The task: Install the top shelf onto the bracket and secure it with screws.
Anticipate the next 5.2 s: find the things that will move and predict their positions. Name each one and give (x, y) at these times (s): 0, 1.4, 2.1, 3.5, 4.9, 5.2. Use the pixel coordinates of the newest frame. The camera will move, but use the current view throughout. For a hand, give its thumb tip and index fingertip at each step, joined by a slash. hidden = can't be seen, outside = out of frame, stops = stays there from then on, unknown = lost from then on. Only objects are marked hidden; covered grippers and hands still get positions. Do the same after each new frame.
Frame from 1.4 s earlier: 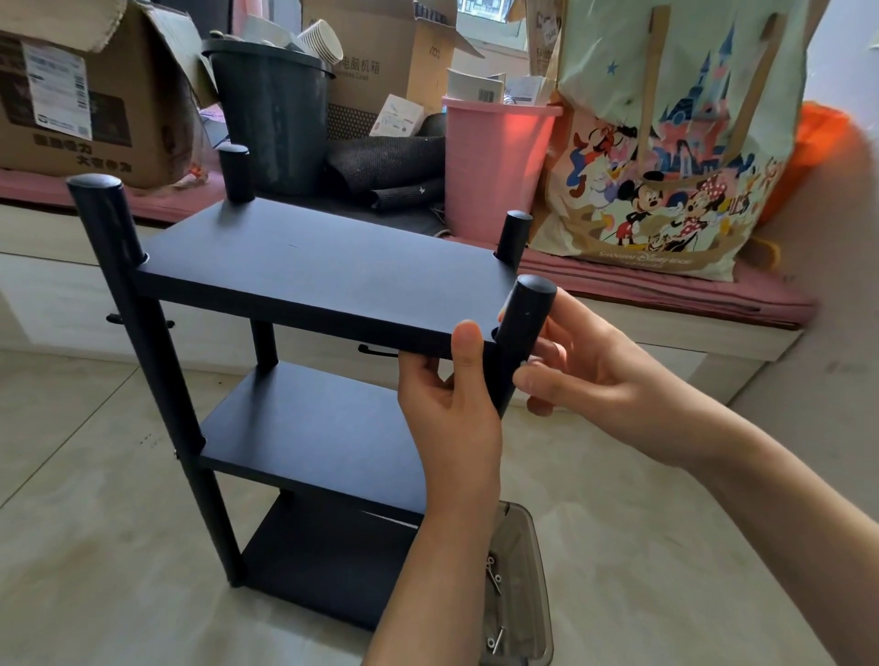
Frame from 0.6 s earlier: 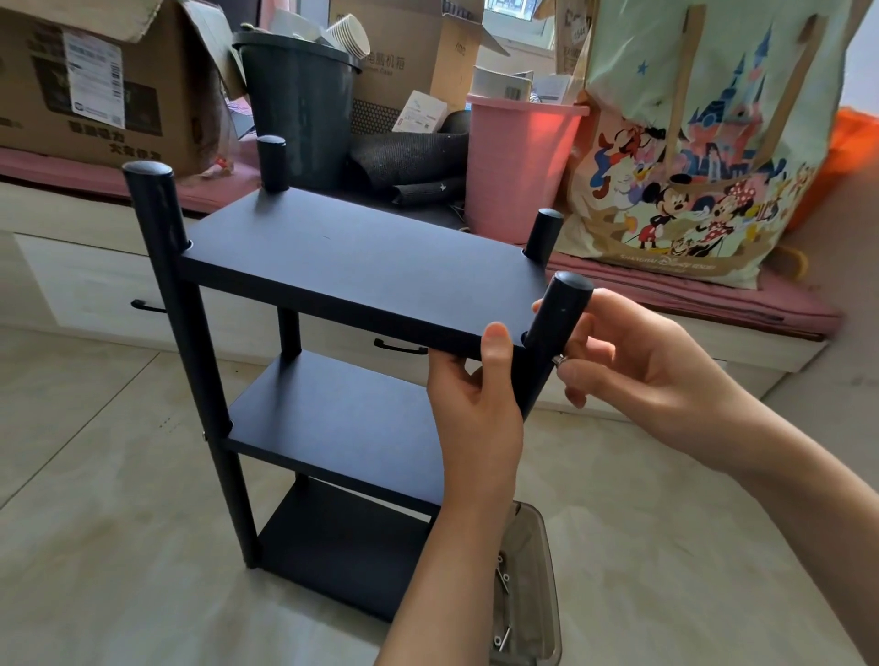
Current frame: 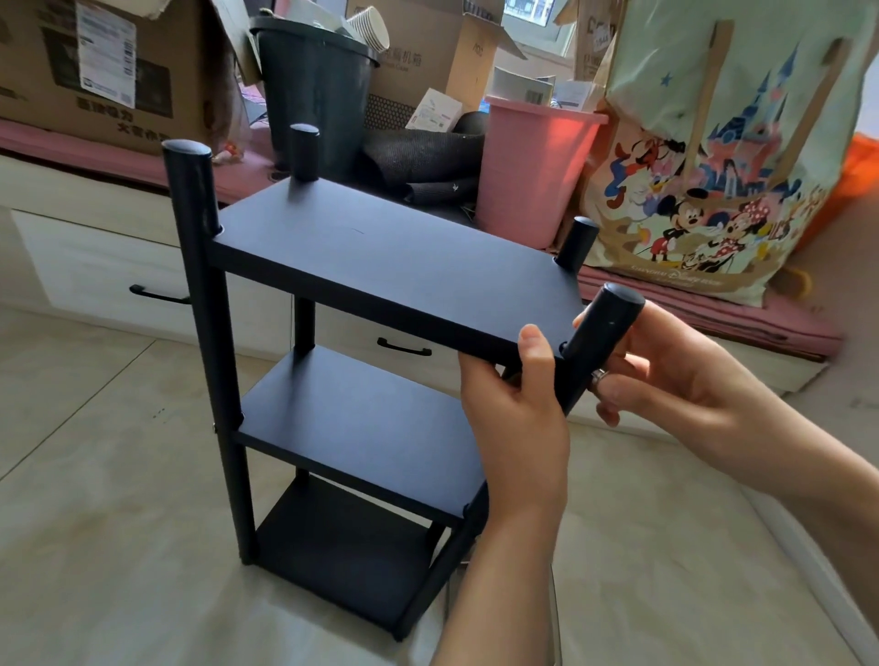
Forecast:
black metal rack frame: (368, 428) (388, 411) (404, 408) (416, 414) (400, 410) (429, 450)
black top shelf panel: (398, 264) (418, 250) (432, 247) (445, 252) (416, 248) (406, 246)
silver screw: (597, 376) (595, 363) (602, 360) (621, 372) hidden hidden
left hand: (529, 327)/(526, 316) (552, 305)/(529, 295) (567, 305)/(550, 306) (581, 329)/(577, 318) (520, 315)/(503, 319) (476, 312)/(450, 334)
right hand: (600, 377)/(570, 320) (596, 368)/(565, 311) (597, 370)/(593, 277) (609, 379)/(619, 272) (555, 376)/(579, 266) (509, 376)/(538, 271)

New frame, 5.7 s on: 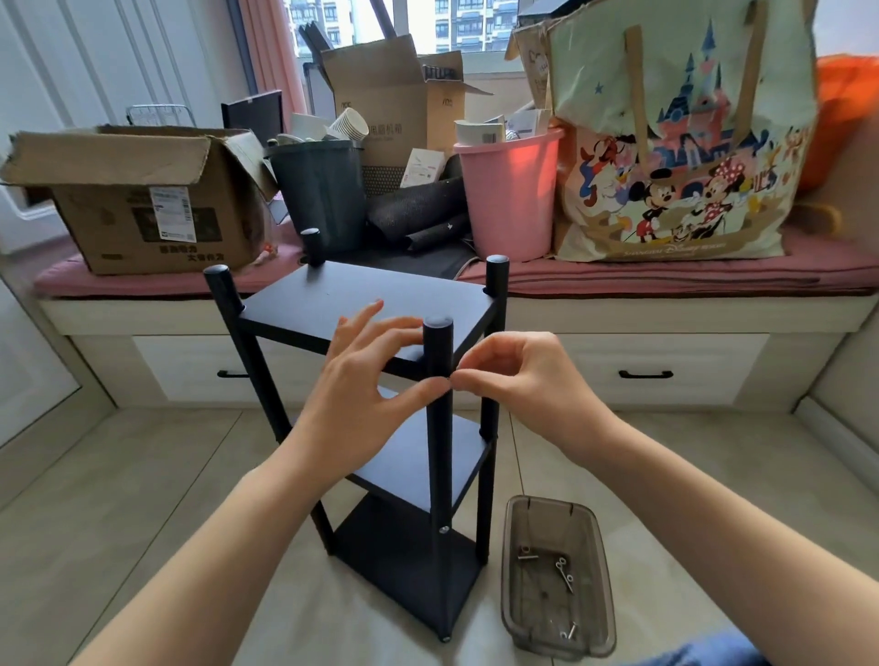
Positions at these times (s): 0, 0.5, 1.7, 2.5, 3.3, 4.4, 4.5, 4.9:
black metal rack frame: (401, 446) (399, 440) (402, 432) (454, 430) (461, 435) (456, 432) (451, 435) (418, 445)
black top shelf panel: (371, 305) (374, 302) (369, 300) (402, 312) (421, 322) (413, 315) (408, 311) (384, 303)
left hand: (446, 378)/(436, 331) (470, 365)/(454, 316) (471, 362)/(445, 307) (482, 354)/(451, 301) (483, 346)/(456, 300) (492, 349)/(462, 302) (494, 351)/(463, 305) (505, 346)/(471, 297)
right hand: (447, 377)/(454, 373) (483, 282)/(459, 317) (486, 293)/(501, 287) (540, 525)/(537, 534) (539, 587)/(524, 576) (524, 529)/(528, 545) (523, 486)/(528, 510) (479, 417)/(453, 442)

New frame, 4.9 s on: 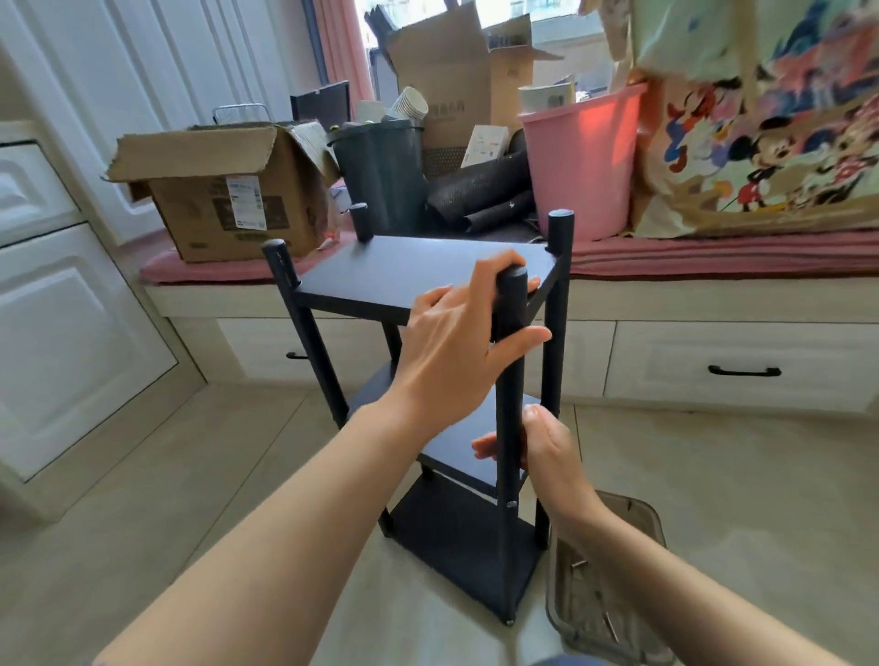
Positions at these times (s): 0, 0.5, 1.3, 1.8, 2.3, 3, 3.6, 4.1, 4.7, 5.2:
black metal rack frame: (456, 433) (402, 423) (184, 477) (277, 510) (323, 502) (307, 504) (308, 505) (313, 482) stops
black top shelf panel: (415, 272) (346, 259) outside (131, 543) (194, 549) (193, 539) (197, 542) (199, 549) stops
small silver nut: hidden hidden hidden hidden hidden (270, 511) (227, 561) hidden hidden hidden
left hand: (556, 322)/(515, 265) (478, 300)/(437, 241) (12, 386)/outside (128, 524)/(113, 527) (185, 566)/(177, 570) (196, 567)/(211, 501) (200, 595)/(216, 553) (204, 595)/(215, 569) stops
right hand: (530, 408)/(499, 433) (475, 392)/(463, 414) (226, 388)/(228, 393) (262, 446)/(270, 468) (293, 481)/(309, 495) (274, 515)/(254, 515) (227, 561)/(222, 569) (208, 597)/(204, 597) (202, 598)/(200, 594) (200, 602)/(201, 597)

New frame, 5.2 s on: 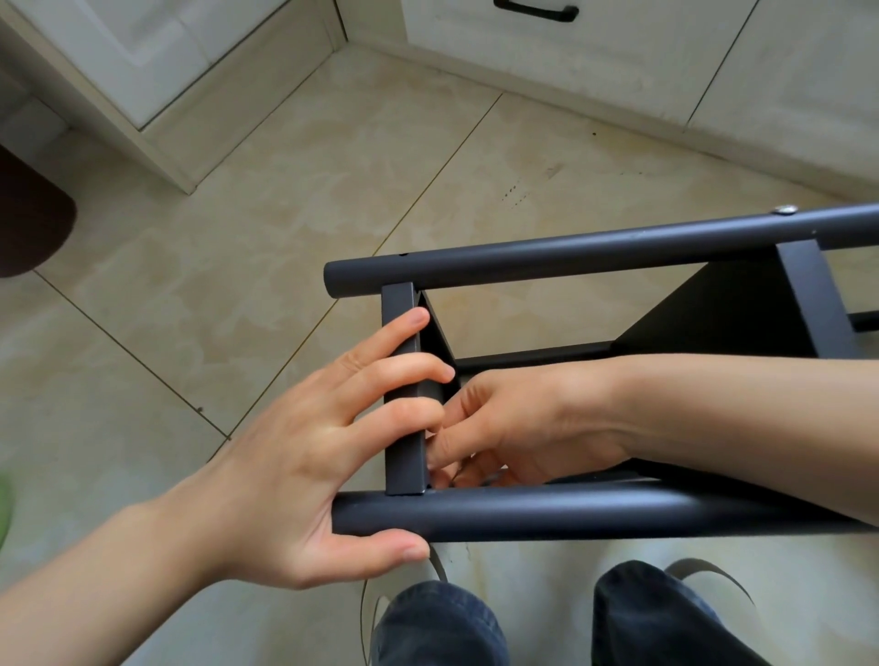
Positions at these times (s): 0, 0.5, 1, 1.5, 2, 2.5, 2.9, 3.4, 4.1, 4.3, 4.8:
left hand: (450, 511)/(439, 428) (438, 525)/(438, 433) (440, 524)/(441, 426) (432, 529)/(437, 413) (436, 528)/(440, 414) (433, 521)/(440, 410) stops
right hand: (415, 469)/(430, 487) (413, 472)/(432, 490) (418, 474)/(429, 484) (415, 471)/(440, 485) (410, 470)/(426, 482) (420, 463)/(440, 477) (419, 458)/(447, 477) (421, 455)/(439, 472) (421, 459)/(435, 473) (420, 461)/(435, 467) (420, 456)/(439, 476)

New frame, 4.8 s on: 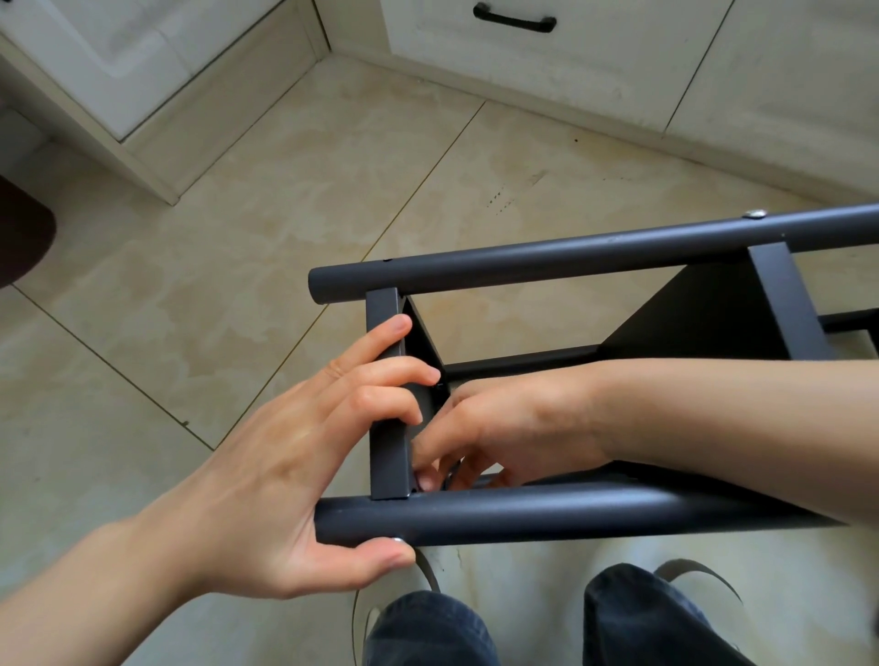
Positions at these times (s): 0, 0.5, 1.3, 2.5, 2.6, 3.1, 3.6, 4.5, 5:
black metal rack frame: (700, 341) (701, 336) (700, 335) (807, 447) (780, 419) (742, 384) (784, 283) hidden hidden
black top shelf panel: (397, 393) (398, 391) (396, 390) (412, 431) (416, 418) (422, 401) (332, 143) hidden hidden
left hand: (417, 533)/(423, 419) (419, 534)/(424, 420) (421, 530)/(423, 415) (421, 522)/(349, 327) (404, 490)/(302, 347) (395, 402)/(419, 396) (296, 169)/(317, 190) unknown
right hand: (404, 468)/(424, 488) (408, 471)/(417, 482) (402, 472)/(417, 490) (573, 264)/(560, 265) (594, 249)/(577, 230) (581, 214)/(555, 205) outside unknown

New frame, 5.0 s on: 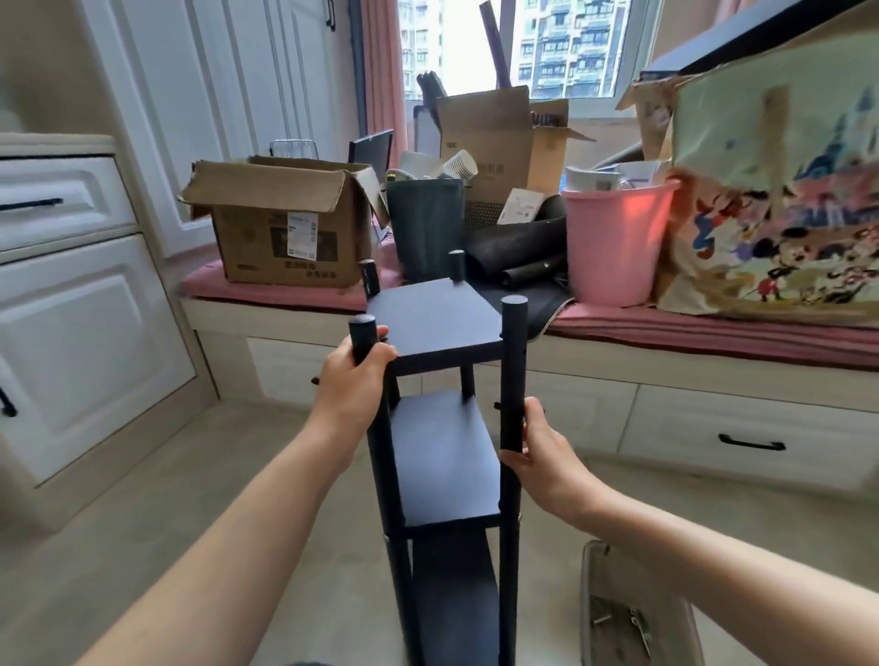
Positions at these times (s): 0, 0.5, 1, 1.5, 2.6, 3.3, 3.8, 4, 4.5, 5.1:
black metal rack frame: (442, 460) (436, 501) (440, 515) (422, 514) (417, 523) (416, 522) (407, 503) (403, 504) (404, 507) (416, 504)
black top shelf panel: (433, 321) (433, 353) (425, 359) (433, 368) (433, 370) (436, 367) (428, 365) (426, 366) (433, 367) (439, 367)
left hand: (386, 341)/(390, 324) (365, 377)/(370, 354) (428, 432)/(405, 441) (501, 391)/(522, 411) (492, 404)/(518, 408) (501, 409)/(525, 431) (499, 412)/(520, 432) (489, 416)/(512, 438) (493, 413)/(514, 440) (492, 406)/(524, 424)
right hand: (506, 448)/(508, 428) (492, 502)/(493, 478) (468, 497)/(476, 469) (481, 497)/(471, 455) (480, 499)/(471, 463) (509, 316)/(509, 332) (472, 303)/(476, 310) (483, 310)/(479, 307) (498, 316)/(487, 310) (507, 312)/(498, 318)

